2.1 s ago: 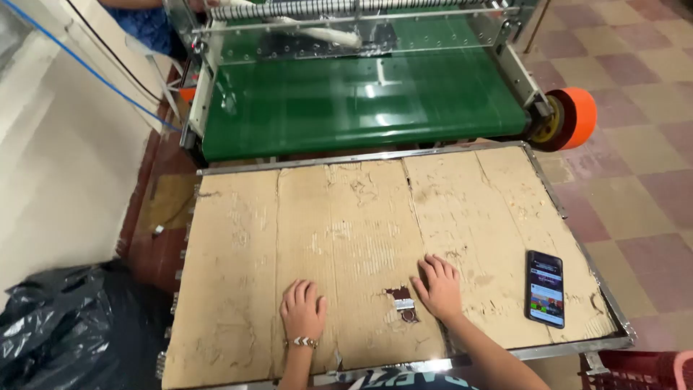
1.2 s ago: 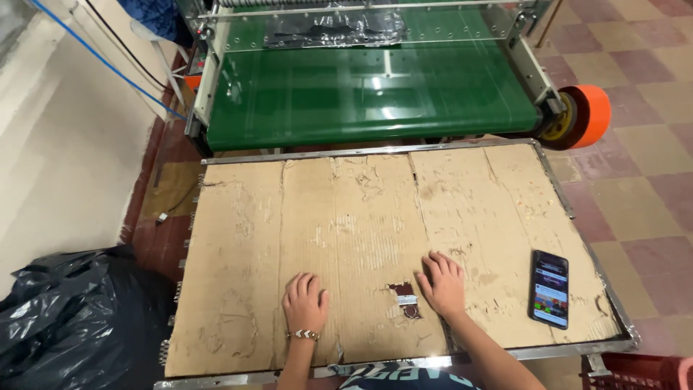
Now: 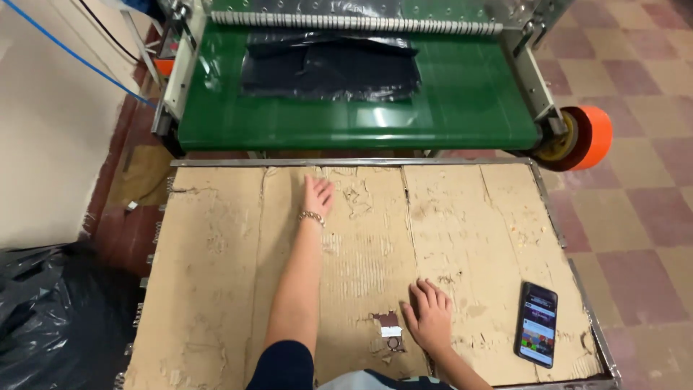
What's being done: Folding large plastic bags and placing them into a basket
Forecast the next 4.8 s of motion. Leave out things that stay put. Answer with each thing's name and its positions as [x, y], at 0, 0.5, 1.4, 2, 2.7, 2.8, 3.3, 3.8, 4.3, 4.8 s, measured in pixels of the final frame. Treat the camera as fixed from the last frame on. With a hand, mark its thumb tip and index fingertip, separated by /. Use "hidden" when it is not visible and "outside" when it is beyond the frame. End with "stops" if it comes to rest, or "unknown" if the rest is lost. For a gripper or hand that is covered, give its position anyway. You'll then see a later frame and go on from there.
black plastic bag: [330, 67] [337, 129] outside outside outside outside outside outside outside outside
left hand: [304, 174]/[321, 177] [310, 184]/[311, 190] outside outside [308, 337]/[311, 333] [316, 374]/[315, 367] outside [216, 363]/[201, 368] outside [143, 280]/[162, 253]
right hand: [403, 304]/[411, 286] [403, 303]/[412, 287] [446, 330]/[460, 310] [455, 329]/[464, 330] [455, 345]/[454, 348] [468, 336]/[454, 350] [438, 333]/[452, 329] [449, 347]/[453, 351] outside [512, 250]/[505, 210]

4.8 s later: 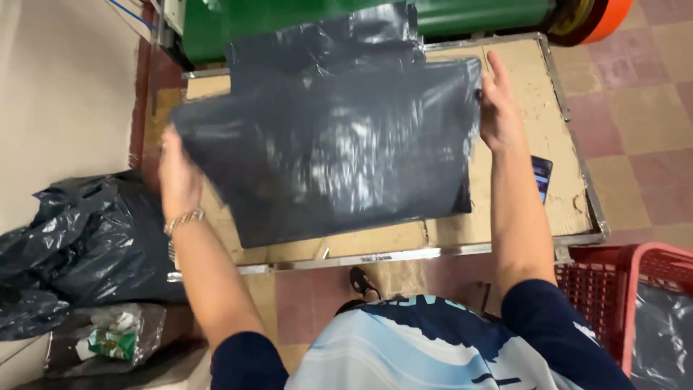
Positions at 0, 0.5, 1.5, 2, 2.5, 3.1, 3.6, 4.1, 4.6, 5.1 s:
black plastic bag: [336, 141] [333, 110] [332, 126] [330, 130] [337, 134] [341, 139] [341, 159] [348, 159] [345, 164] [329, 148]
left hand: [168, 132]/[181, 118] [250, 204]/[244, 211] [275, 208]/[274, 194] [334, 136]/[330, 114] [335, 119]/[328, 97] [285, 109]/[276, 86] [240, 130]/[239, 113] [274, 110]/[265, 90] [250, 110]/[248, 105] [232, 154]/[230, 160]
right hand: [484, 78]/[486, 53] [445, 163]/[446, 161] [408, 196]/[407, 183] [334, 141]/[328, 122] [400, 46]/[426, 32] [416, 70]/[416, 61] [425, 94]/[424, 91] [408, 86]/[397, 72] [417, 82]/[418, 77] [461, 138]/[460, 137]

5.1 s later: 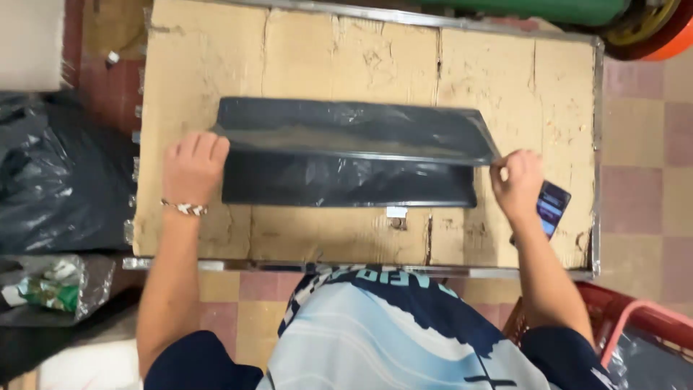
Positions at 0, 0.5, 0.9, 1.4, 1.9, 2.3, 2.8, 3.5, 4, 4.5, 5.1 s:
black plastic bag: [349, 152] [343, 166] [347, 166] [359, 161] [366, 167] [365, 184] [420, 173] [427, 181] [632, 356] outside outside
left hand: [224, 141]/[220, 147] [230, 202]/[234, 209] [346, 200]/[340, 168] [369, 160]/[370, 132] [285, 211]/[283, 177] [306, 253]/[299, 247] [337, 168]/[335, 164] [382, 141]/[375, 131] [544, 298]/[533, 281] [677, 372]/[692, 367] [615, 375]/[653, 358]
right hand: [497, 164]/[499, 165] [466, 216]/[465, 210] [346, 207]/[357, 167] [346, 155]/[365, 117] [397, 167]/[424, 136] [321, 246]/[321, 219] [403, 233]/[403, 228] [411, 229]/[422, 224] [554, 298]/[581, 278] outside outside

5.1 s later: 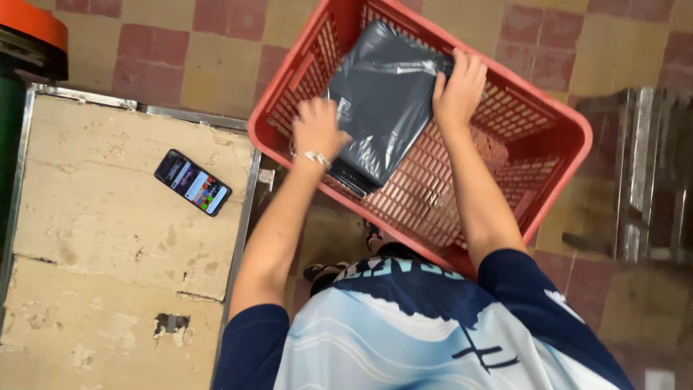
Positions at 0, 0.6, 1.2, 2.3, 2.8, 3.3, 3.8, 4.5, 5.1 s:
black plastic bag: [381, 103] [366, 108] [359, 122] stops
left hand: [350, 138]/[326, 107] [367, 189]/[361, 148] [256, 344]/[247, 334] outside outside [16, 377]/[35, 357] outside/[11, 370] outside outside
right hand: [441, 74]/[455, 52] [362, 98]/[357, 77] [155, 299]/[143, 295] [151, 304]/[134, 287] [143, 309]/[144, 290] [146, 310]/[141, 295] [135, 308]/[142, 293] [108, 325]/[94, 333] [97, 245]/[106, 226]

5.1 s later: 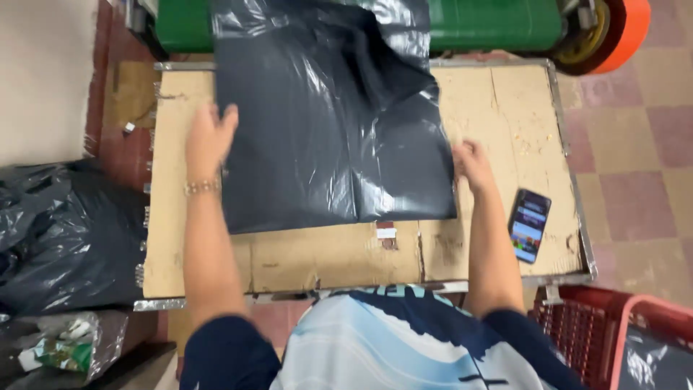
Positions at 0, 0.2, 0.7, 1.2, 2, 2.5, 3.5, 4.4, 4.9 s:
black plastic bag: [334, 119] [334, 118] [327, 153] [336, 159] [332, 161] [333, 148] [338, 152] [331, 164] [333, 166]
left hand: [236, 107]/[216, 108] [240, 201]/[230, 217] [221, 256]/[218, 256] [352, 236]/[353, 237] [278, 247]/[273, 243] [344, 208]/[340, 180] [305, 113]/[300, 95] [217, 127]/[217, 110] [276, 122]/[268, 96]
right hand: [455, 143]/[461, 141] [453, 190]/[461, 181] [457, 216]/[462, 199] [478, 194]/[485, 177] [419, 234]/[419, 217] [345, 206]/[340, 180] [408, 65]/[435, 55] [427, 116]/[424, 115] [378, 124]/[379, 96]

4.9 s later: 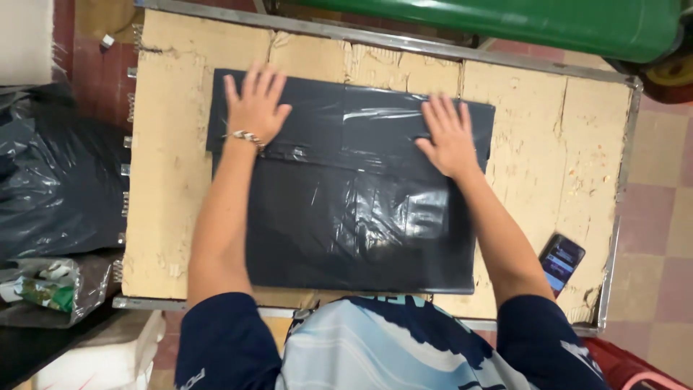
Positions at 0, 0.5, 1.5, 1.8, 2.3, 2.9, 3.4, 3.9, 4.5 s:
black plastic bag: [352, 184] [352, 169] [348, 207] [353, 205] [362, 203] [361, 197] [360, 204] [375, 237] [409, 213]
left hand: [288, 107]/[283, 73] [193, 72]/[202, 71] [223, 245]/[224, 248] [355, 249]/[362, 225] [375, 205]/[372, 172] [258, 187]/[224, 161] [272, 244]/[272, 241] [332, 213]/[340, 228] [347, 203]/[338, 206]
right hand: [414, 139]/[424, 101] [535, 111]/[532, 106] [469, 256]/[467, 256] [346, 246]/[350, 216] [352, 205]/[370, 169] [448, 195]/[482, 177] [308, 265]/[318, 231] [358, 275]/[358, 280] [408, 267]/[405, 269]

